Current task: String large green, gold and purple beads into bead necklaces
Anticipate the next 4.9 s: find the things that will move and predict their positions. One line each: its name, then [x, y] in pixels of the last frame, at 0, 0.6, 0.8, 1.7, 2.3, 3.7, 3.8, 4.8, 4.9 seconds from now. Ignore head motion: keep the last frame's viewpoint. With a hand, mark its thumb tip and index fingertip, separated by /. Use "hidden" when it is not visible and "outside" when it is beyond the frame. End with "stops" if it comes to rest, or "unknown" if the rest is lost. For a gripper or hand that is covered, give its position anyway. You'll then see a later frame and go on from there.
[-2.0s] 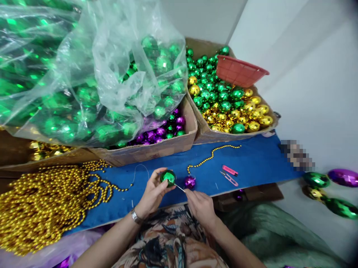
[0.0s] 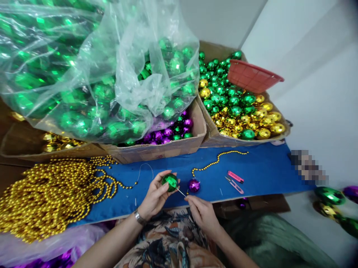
medium green faceted bead: [170, 182] [180, 188] [178, 189] [175, 190] [182, 188] [183, 194] stops
medium gold faceted bead: hidden [160, 184] [160, 184] [160, 184] [160, 184] [158, 180] [156, 176] [153, 174] [153, 174]
long threaded needle: [182, 193] [177, 185] [176, 185] [173, 189] [177, 184] [174, 182] stops
small gold spacer bead: hidden hidden hidden [158, 178] [174, 182] hidden hidden hidden hidden
left hand: [169, 184]/[170, 172] [132, 170]/[131, 166] [113, 171]/[115, 168] [158, 177]/[159, 174] [162, 175]/[163, 172] [163, 185]/[160, 172] [158, 178]/[158, 167] [149, 173]/[152, 168] [150, 174]/[153, 168]
right hand: [192, 203]/[185, 200] [192, 200]/[185, 197] [189, 199]/[183, 197] [187, 201]/[181, 199] [191, 198]/[186, 197] [187, 189]/[181, 185] [188, 189]/[182, 186] [189, 190]/[185, 189] [189, 190]/[184, 189]

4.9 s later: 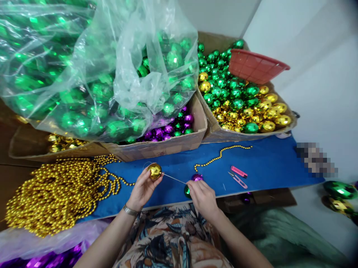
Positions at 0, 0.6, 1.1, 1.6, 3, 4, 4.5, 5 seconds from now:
medium gold faceted bead: [154, 171] [167, 178] [166, 180] [166, 179] [163, 182] [171, 187] [168, 185] [167, 185]
long threaded needle: [175, 179] [180, 184] [179, 185] [179, 186] [178, 188] [161, 184] stops
small gold spacer bead: hidden hidden hidden hidden hidden hidden [147, 175] [154, 179]
left hand: [152, 171]/[154, 165] [168, 184]/[165, 169] [167, 186]/[165, 169] [166, 185]/[164, 169] [164, 188]/[162, 171] [121, 164]/[121, 164] [146, 175]/[148, 172] [152, 178]/[153, 174]
right hand: [191, 186]/[186, 185] [190, 189]/[185, 189] [189, 189]/[185, 189] [188, 191]/[183, 188] [189, 193]/[182, 190] [183, 192]/[178, 191] [180, 190]/[175, 190] [179, 189]/[175, 189]

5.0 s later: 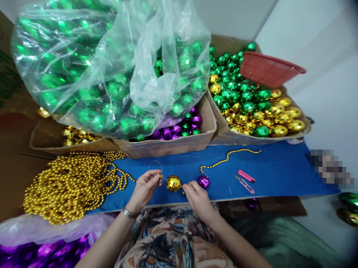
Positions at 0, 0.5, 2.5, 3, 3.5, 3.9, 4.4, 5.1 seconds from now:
medium gold faceted bead: [173, 184] [173, 180] [183, 169] stops
large purple faceted bead: hidden hidden hidden hidden [57, 225] [133, 184] [136, 187] [158, 198]
long threaded needle: [167, 179] [167, 172] [215, 159] [196, 168] [172, 183] [163, 194] [165, 191] [174, 200]
small gold spacer bead: [161, 176] hidden [179, 177] stops
right hand: [186, 189]/[181, 188] [177, 179]/[172, 173] [221, 178]/[212, 173] [208, 188]/[199, 183] [188, 198]/[180, 193] [182, 208]/[175, 203] [185, 203]/[179, 198] [181, 204]/[176, 202]

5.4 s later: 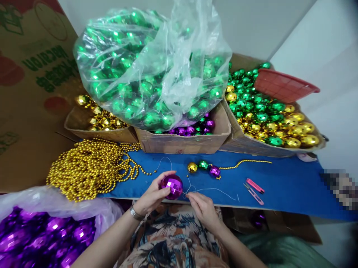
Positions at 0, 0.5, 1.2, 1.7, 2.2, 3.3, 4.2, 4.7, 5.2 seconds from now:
large purple faceted bead: [172, 187] [172, 187] [174, 186] [174, 187] [181, 187] [177, 186] [180, 187] [186, 187] [196, 189]
long threaded needle: [184, 194] [184, 194] [185, 195] [185, 195] [173, 179] [169, 180] [173, 183] [187, 179] [241, 166]
left hand: [171, 189]/[175, 173] [170, 190]/[175, 172] [171, 192]/[173, 172] [172, 194]/[176, 173] [138, 152]/[139, 151] [161, 174]/[162, 170] [168, 180]/[167, 181] [184, 200]/[187, 180] [195, 199]/[199, 180]
right hand: [192, 198]/[186, 197] [191, 198]/[185, 198] [193, 198]/[187, 198] [191, 198]/[186, 199] [194, 196]/[189, 198] [190, 195]/[185, 196] [189, 188]/[185, 182] [185, 187]/[178, 186] [236, 192]/[227, 193]

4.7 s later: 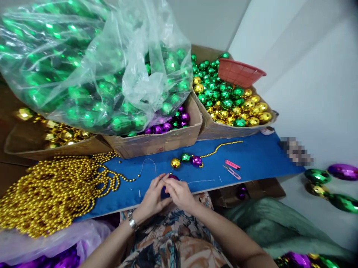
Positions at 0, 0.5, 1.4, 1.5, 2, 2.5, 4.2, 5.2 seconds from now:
large purple faceted bead: [169, 184] [180, 183] [169, 166] stops
large green faceted bead: hidden hidden hidden hidden hidden hidden [144, 73] [154, 144]
long threaded needle: [169, 176] [209, 153] outside outside outside outside hidden [174, 161]
left hand: [171, 197]/[171, 176] [182, 192]/[183, 174] [169, 174]/[173, 166] [172, 176]/[173, 168] [169, 171]/[169, 161] [168, 173]/[171, 159] [149, 87]/[143, 64] [153, 146]/[150, 134]
right hand: [168, 185]/[162, 186] [208, 178]/[200, 181] outside outside outside [345, 181]/[330, 178] unknown

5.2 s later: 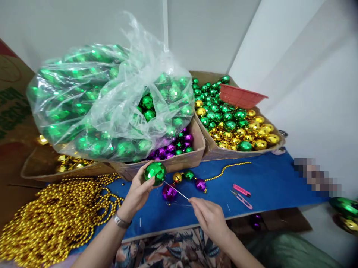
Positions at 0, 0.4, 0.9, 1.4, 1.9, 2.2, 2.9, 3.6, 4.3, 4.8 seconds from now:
large green faceted bead: [156, 173] [168, 185] [170, 191] [170, 193] [169, 193] [168, 193] [168, 194] [178, 201] [167, 205] [168, 205]
long threaded needle: [176, 191] [181, 195] [182, 200] [182, 201] [182, 201] [182, 202] [182, 203] [169, 192] [158, 198] [160, 197]
small gold spacer bead: hidden hidden hidden hidden hidden hidden hidden hidden [143, 189] [152, 193]
left hand: [155, 176]/[153, 162] [167, 193]/[163, 172] [171, 201]/[165, 177] [170, 204]/[165, 179] unknown
right hand: [195, 205]/[188, 201] [191, 203]/[184, 200] [190, 206]/[184, 205] [189, 207]/[184, 206] [190, 208]/[185, 209] [191, 209]/[185, 210] [190, 210]/[184, 212] [191, 211]/[188, 217] [181, 214]/[178, 218] [183, 214]/[179, 218]

